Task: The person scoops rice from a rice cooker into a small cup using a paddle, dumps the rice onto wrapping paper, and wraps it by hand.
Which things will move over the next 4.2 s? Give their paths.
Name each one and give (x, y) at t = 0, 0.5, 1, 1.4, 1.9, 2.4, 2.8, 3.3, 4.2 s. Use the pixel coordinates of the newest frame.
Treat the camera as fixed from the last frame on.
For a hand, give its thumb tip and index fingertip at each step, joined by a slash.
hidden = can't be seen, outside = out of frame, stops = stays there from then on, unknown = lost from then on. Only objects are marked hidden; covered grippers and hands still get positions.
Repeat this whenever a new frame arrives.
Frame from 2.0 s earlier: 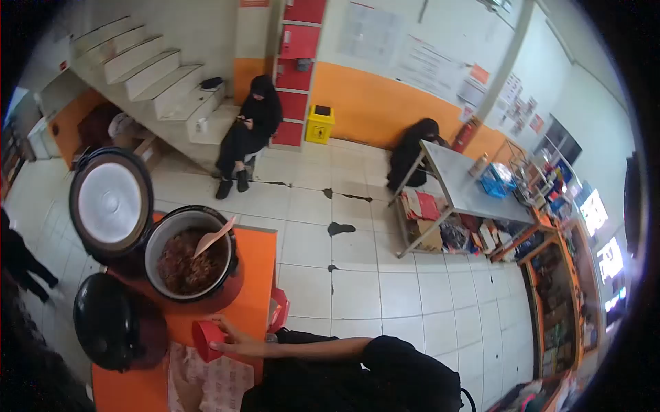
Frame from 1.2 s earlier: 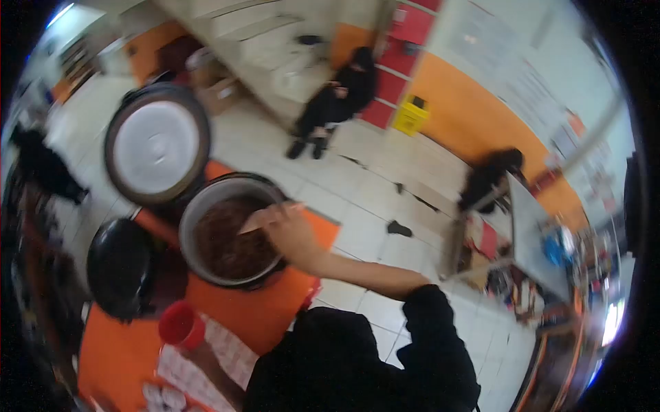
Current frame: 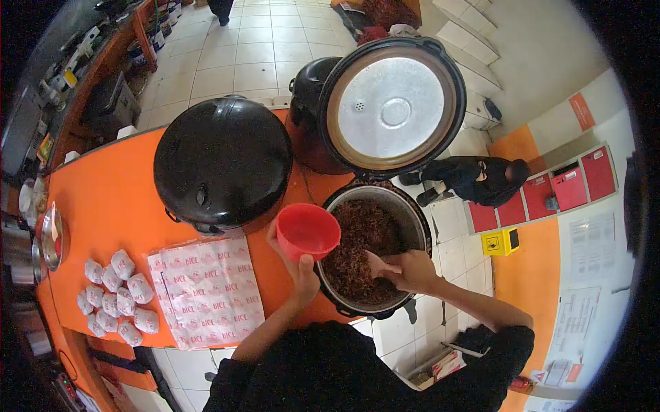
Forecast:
small red plastic cup: (307, 233) (312, 231) (313, 231) (312, 229) (316, 229) (381, 261) (400, 276) (372, 267) (357, 246)
pink rice paddle: (383, 267) (370, 253) (364, 249) (363, 250) (406, 232) (433, 244) (451, 265) (423, 283) (421, 299)
portion of red-brown rice: hidden hidden hidden (344, 263) (380, 238) (408, 254) (408, 269) (378, 263) (361, 239)
left hand: (303, 257)/(285, 227) (314, 253)/(283, 219) (319, 253)/(282, 219) (321, 250)/(286, 215) (329, 263)/(312, 201) (382, 290)/(379, 230) (399, 299)/(395, 246) (374, 284)/(357, 226) (358, 270)/(339, 211)
right hand: (383, 276)/(384, 263) (378, 256)/(368, 249) (359, 250)/(355, 251) (362, 251)/(356, 249) (417, 242)/(407, 232) (460, 254)/(455, 249) (477, 280)/(479, 271) (420, 320)/(430, 292) (425, 323)/(421, 305)

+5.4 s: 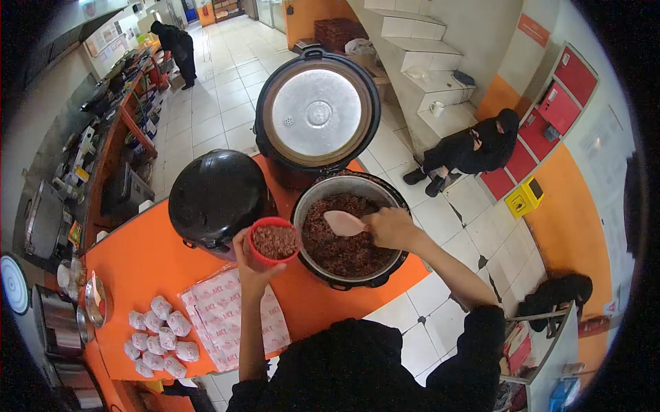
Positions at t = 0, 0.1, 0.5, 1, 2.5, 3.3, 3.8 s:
small red plastic cup: (273, 242) (268, 252) (261, 255) (318, 224) (305, 240) (232, 317) (209, 330)
pink rice paddle: (351, 225) (338, 225) (339, 231) (347, 224) (339, 243) (356, 240) (356, 240)
portion of red-brown rice: (274, 241) (272, 253) (276, 259) (332, 219) (306, 218) (255, 301) hidden
left hand: (288, 265)/(250, 229) (284, 274)/(248, 242) (287, 282)/(251, 247) (341, 251)/(314, 207) (330, 234)/(284, 207) (278, 333)/(237, 311) (246, 364)/(243, 352)
right hand: (374, 235)/(369, 228) (356, 232)/(352, 227) (350, 226)/(354, 235) (363, 262)/(356, 236) (371, 285)/(357, 259) (264, 288)/(251, 293) (243, 331)/(222, 308)

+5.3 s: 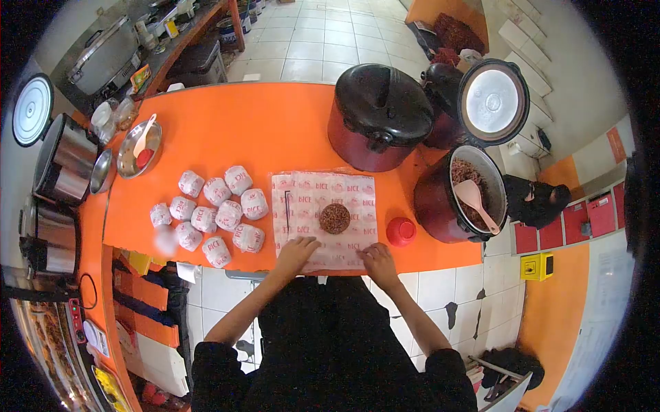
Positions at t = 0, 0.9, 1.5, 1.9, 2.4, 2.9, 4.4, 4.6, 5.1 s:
printed wrapping paper sheet: (325, 221) (333, 221) (330, 214) (330, 212) (330, 210) (331, 209) (338, 217) (336, 218) (333, 227)
left hand: (314, 256)/(312, 251) (302, 210)/(297, 207) (337, 234)/(348, 215) (338, 234)/(347, 214) (338, 234)/(347, 215) (340, 235)/(347, 214) (339, 217)/(338, 201) (326, 213)/(328, 204) (317, 226)/(318, 222)
right hand: (364, 263)/(359, 253) (366, 211)/(369, 217) (384, 217)/(382, 231) (368, 194)/(368, 191) (358, 186)/(358, 176) (348, 185)/(348, 182) (365, 205)/(369, 194) (351, 214)/(344, 205) (352, 232)/(351, 224)

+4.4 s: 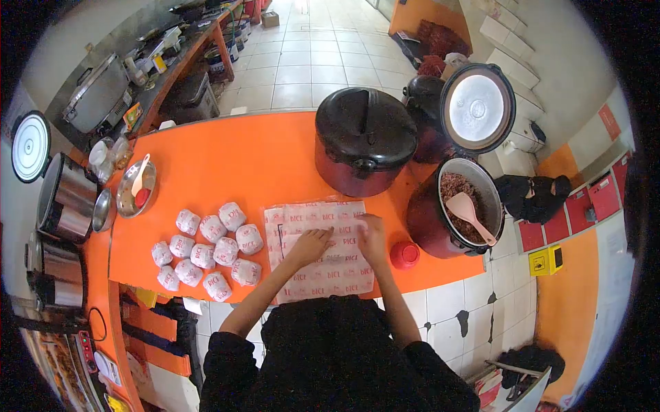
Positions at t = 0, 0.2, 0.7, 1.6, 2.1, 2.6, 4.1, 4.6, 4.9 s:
printed wrapping paper sheet: (332, 245) (330, 246) (328, 255) (327, 253) (334, 263) (333, 262) (244, 291) stops
left hand: (332, 245)/(330, 230) (319, 243)/(321, 233) (311, 257)/(312, 252) (312, 250)/(316, 242) (326, 269)/(330, 257) (314, 243)/(329, 251) (259, 302)/(227, 292) stops
right hand: (357, 232)/(359, 220) (344, 241)/(336, 233) (347, 259)/(345, 251) (343, 253)/(339, 241) (336, 256)/(333, 251) (341, 258)/(346, 253) (244, 299)/(246, 281) (251, 301)/(235, 292) (292, 285)/(283, 274)

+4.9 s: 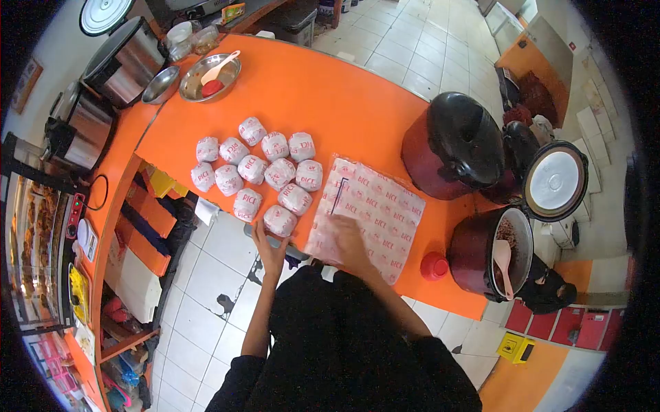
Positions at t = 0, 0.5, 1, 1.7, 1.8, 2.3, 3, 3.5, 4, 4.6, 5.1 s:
small red plastic cup: (434, 266) (425, 266) (450, 249) (489, 202) (488, 202) (486, 206) (487, 216) (487, 218) (494, 218) (487, 218) (487, 218)
pink rice paddle: (503, 264) (503, 264) (503, 264) (518, 253) (515, 251) (506, 247) (526, 242) (505, 234) (523, 257) (503, 253) (500, 269)
left hand: (288, 237)/(261, 219) (389, 258)/(389, 232) (456, 267)/(446, 235) (490, 199)/(491, 191) (489, 199)/(487, 191) (487, 204)/(485, 197) (493, 222)/(485, 205) (490, 224)/(483, 209) (500, 225)/(493, 207) (490, 223)/(483, 207) (489, 222)/(482, 206)
right hand: (335, 241)/(332, 226) (422, 272)/(436, 255) (489, 281)/(496, 267) (529, 260)/(527, 258) (525, 256)/(524, 254) (514, 255)/(512, 250) (534, 254)/(535, 253) (515, 252)/(516, 249) (529, 264)/(530, 270) (512, 264)/(507, 264) (508, 279)/(508, 283)

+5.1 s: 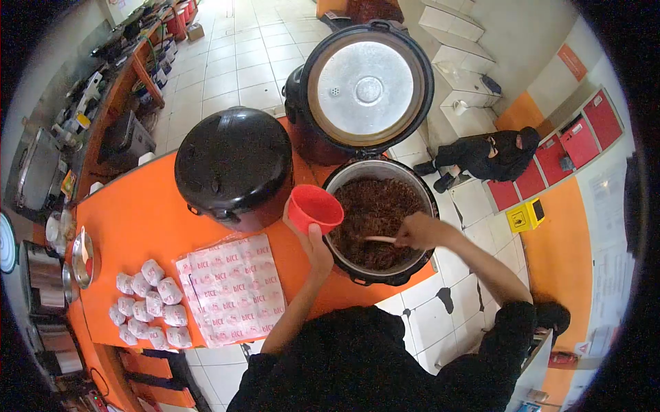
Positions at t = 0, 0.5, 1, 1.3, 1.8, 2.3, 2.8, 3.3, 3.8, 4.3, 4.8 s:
small red plastic cup: (315, 210) (313, 209) (317, 204) (316, 203) (316, 205) (320, 202) (386, 221) (384, 217) (381, 215) (328, 213) (295, 247)
pink rice paddle: (385, 239) (388, 222) (382, 217) (376, 221) (368, 221) (408, 213) (439, 205) (415, 216) (437, 216) (415, 204) (372, 227)
portion of red-brown rice: hidden hidden hidden hidden hidden (379, 209) (413, 211) (395, 215) (386, 213) (328, 213) (296, 246)
left hand: (303, 225)/(294, 208) (307, 221)/(291, 201) (312, 217)/(296, 195) (313, 214)/(295, 193) (312, 219)/(295, 196) (331, 234)/(307, 180) (390, 246)/(376, 197) (388, 240)/(368, 193) (390, 248)/(365, 191) (348, 236)/(304, 192) (317, 266)/(271, 232)
right hand: (399, 245)/(408, 245) (405, 227)/(409, 227) (386, 216)/(390, 221) (380, 223)/(380, 228) (369, 221)/(370, 227) (414, 208)/(417, 212) (452, 201)/(468, 201) (447, 254)/(438, 224) (455, 252)/(448, 232) (446, 232)/(430, 225) (382, 224)/(387, 228)

